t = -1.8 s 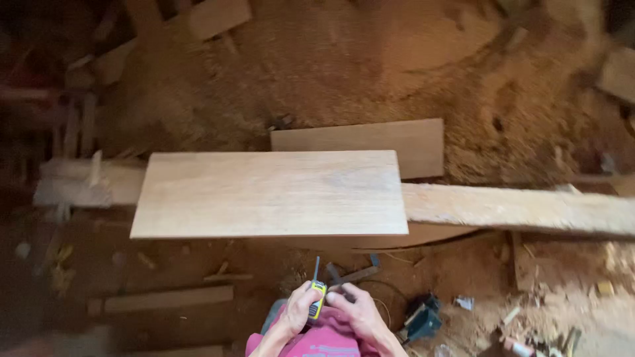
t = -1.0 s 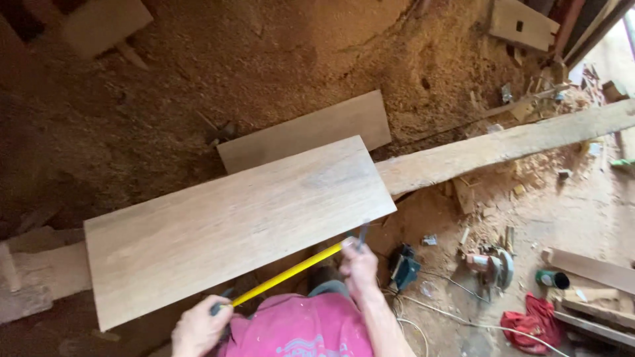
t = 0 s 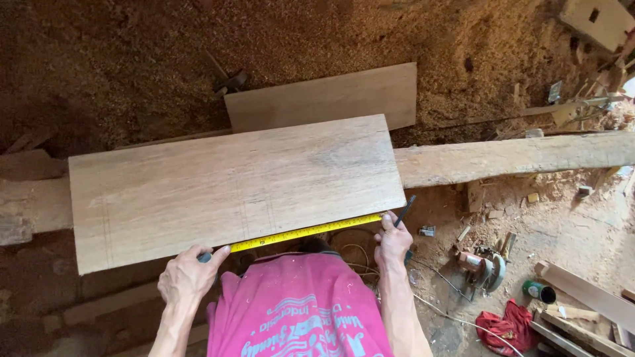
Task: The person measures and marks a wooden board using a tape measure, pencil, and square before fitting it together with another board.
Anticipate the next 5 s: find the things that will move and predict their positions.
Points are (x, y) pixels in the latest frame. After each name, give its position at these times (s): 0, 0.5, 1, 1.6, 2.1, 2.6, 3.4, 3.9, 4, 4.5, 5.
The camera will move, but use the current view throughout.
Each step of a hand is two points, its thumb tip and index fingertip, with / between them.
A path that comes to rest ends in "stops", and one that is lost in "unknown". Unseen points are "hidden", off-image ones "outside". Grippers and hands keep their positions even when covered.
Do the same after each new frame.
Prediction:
yellow and black tape measure: (205, 258) (218, 252) (234, 248) (224, 257) (71, 336) (65, 323) (74, 316) (84, 313) (84, 313) (76, 316) (91, 335)
black pencil: (404, 211) (411, 214) (410, 214) (402, 218) (308, 222) (306, 221) (309, 224) (317, 226) (317, 226) (309, 226) (328, 231)
left hand: (226, 250)/(209, 253) (229, 246)/(211, 261) (229, 245)/(206, 262) (220, 253)/(199, 270) (107, 293)/(89, 302) (103, 284)/(88, 290) (102, 280)/(90, 289) (106, 282)/(91, 287) (105, 282)/(91, 287) (105, 282)/(93, 290) (129, 303)/(126, 307)
right hand: (386, 216)/(386, 211) (390, 219)/(392, 214) (390, 220)/(391, 214) (386, 223)/(387, 220) (293, 239)/(294, 236) (287, 236)/(290, 233) (292, 242)/(294, 239) (300, 241)/(304, 238) (300, 240)/(304, 238) (292, 242)/(296, 239) (310, 238)/(312, 234)

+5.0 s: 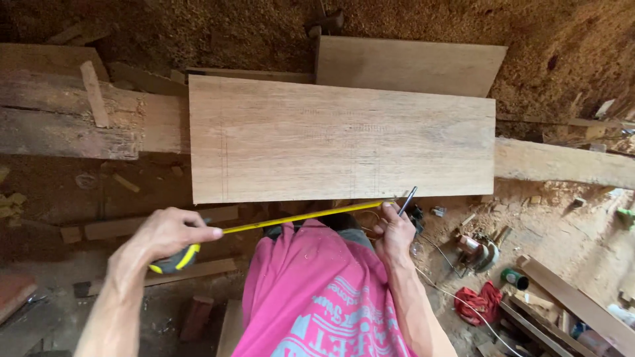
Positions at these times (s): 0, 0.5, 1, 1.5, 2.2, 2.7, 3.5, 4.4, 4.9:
yellow and black tape measure: (176, 259) (174, 233) (178, 232) (174, 232) (191, 222) (190, 222) (174, 231) (184, 226) (189, 221)
black pencil: (407, 201) (396, 189) (390, 188) (387, 187) (401, 188) (401, 189) (388, 188) (408, 189) (394, 187)
left hand: (217, 235)/(204, 237) (205, 202)/(185, 204) (202, 198)/(183, 201) (202, 200)/(182, 202) (214, 195)/(194, 198) (216, 195)/(195, 200) (205, 199)/(186, 202) (211, 196)/(191, 201) (213, 196)/(191, 198)
right hand: (387, 205)/(387, 201) (371, 193)/(371, 198) (370, 194)/(368, 202) (366, 195)/(367, 205) (377, 195)/(380, 202) (377, 196)/(379, 201) (369, 194)/(369, 208) (396, 200)/(389, 208) (381, 205)/(386, 205)

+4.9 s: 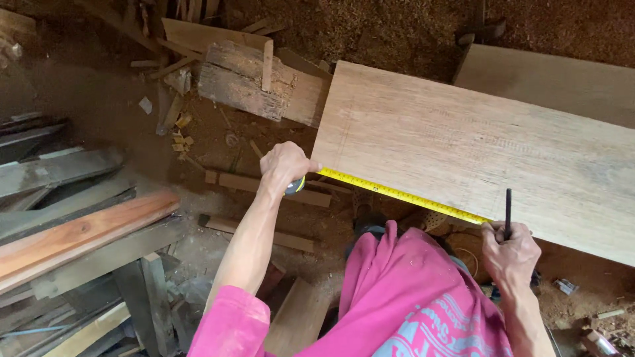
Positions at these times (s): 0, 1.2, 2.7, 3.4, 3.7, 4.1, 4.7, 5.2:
yellow and black tape measure: (295, 184) (297, 184) (280, 188) (281, 189) (283, 190) (285, 201) (393, 235) (407, 234)
black pencil: (508, 212) (524, 232) (509, 212) (508, 212) (511, 213) (540, 225) outside outside
left hand: (320, 167)/(302, 165) (321, 167)/(302, 165) (309, 170)/(290, 168) (309, 171)/(289, 168) (311, 171)/(292, 169) (314, 177)/(297, 176) (432, 217)/(409, 218) (436, 207)/(413, 205)
right hand: (486, 227)/(491, 230) (490, 220)/(496, 213) (473, 211)/(474, 208) (473, 211)/(473, 209) (476, 213)/(474, 210) (516, 221)/(502, 231) (604, 251)/(614, 274) (613, 249)/(620, 264)

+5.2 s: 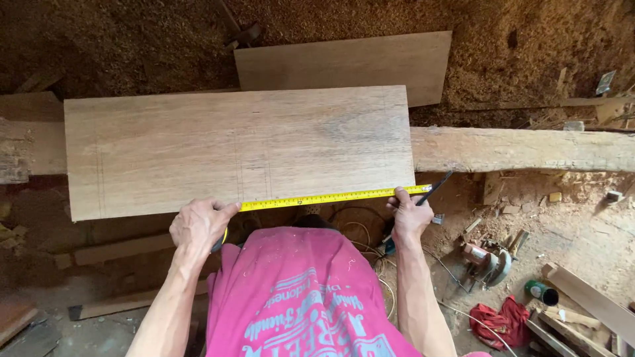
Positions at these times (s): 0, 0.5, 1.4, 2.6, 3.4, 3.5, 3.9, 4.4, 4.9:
right hand: (399, 187)/(407, 197) (401, 190)/(410, 200) (400, 190)/(408, 201) (408, 195)/(412, 200) (409, 191)/(416, 204) (409, 189)/(416, 203) (406, 190)/(414, 201) (406, 197)/(411, 200) (408, 196)/(412, 202)

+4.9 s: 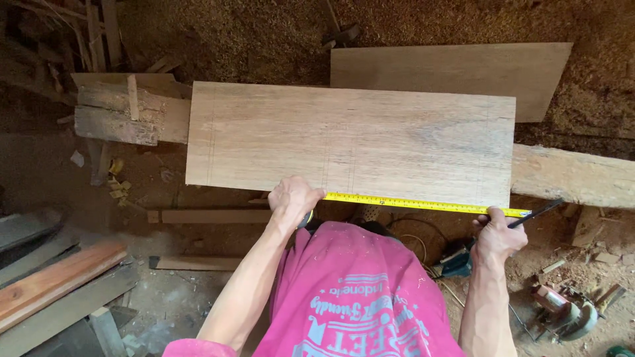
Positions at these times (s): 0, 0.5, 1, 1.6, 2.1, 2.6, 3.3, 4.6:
yellow and black tape measure: (306, 216) (301, 221) (183, 221) (175, 209) (177, 210) stops
black pencil: (535, 213) (534, 215) (404, 193) (390, 185) (395, 187) stops
left hand: (325, 192)/(305, 198) (320, 195)/(303, 200) (210, 193)/(196, 193) (203, 184)/(196, 186) stops
right hand: (495, 207)/(499, 213) (492, 208)/(497, 214) (372, 200)/(384, 213) (360, 192)/(371, 203) (365, 193)/(370, 204) (365, 193)/(371, 202) stops

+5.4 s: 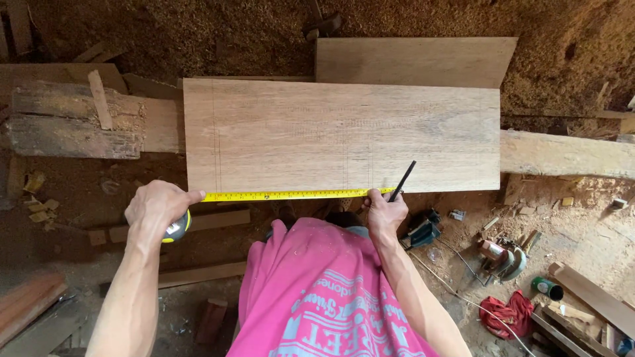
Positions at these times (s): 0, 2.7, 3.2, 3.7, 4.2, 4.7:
black pencil: (402, 181) (404, 298) (380, 264) (352, 224) (358, 216) (395, 240)
metal try square with blue handle: hidden (395, 261) (405, 211) (316, 173) (324, 160) (326, 160)
right hand: (372, 188)/(381, 197) (409, 290)/(415, 298) (421, 269)/(414, 262) (326, 225)/(330, 232) (328, 217)/(331, 227) (380, 240)/(364, 233)

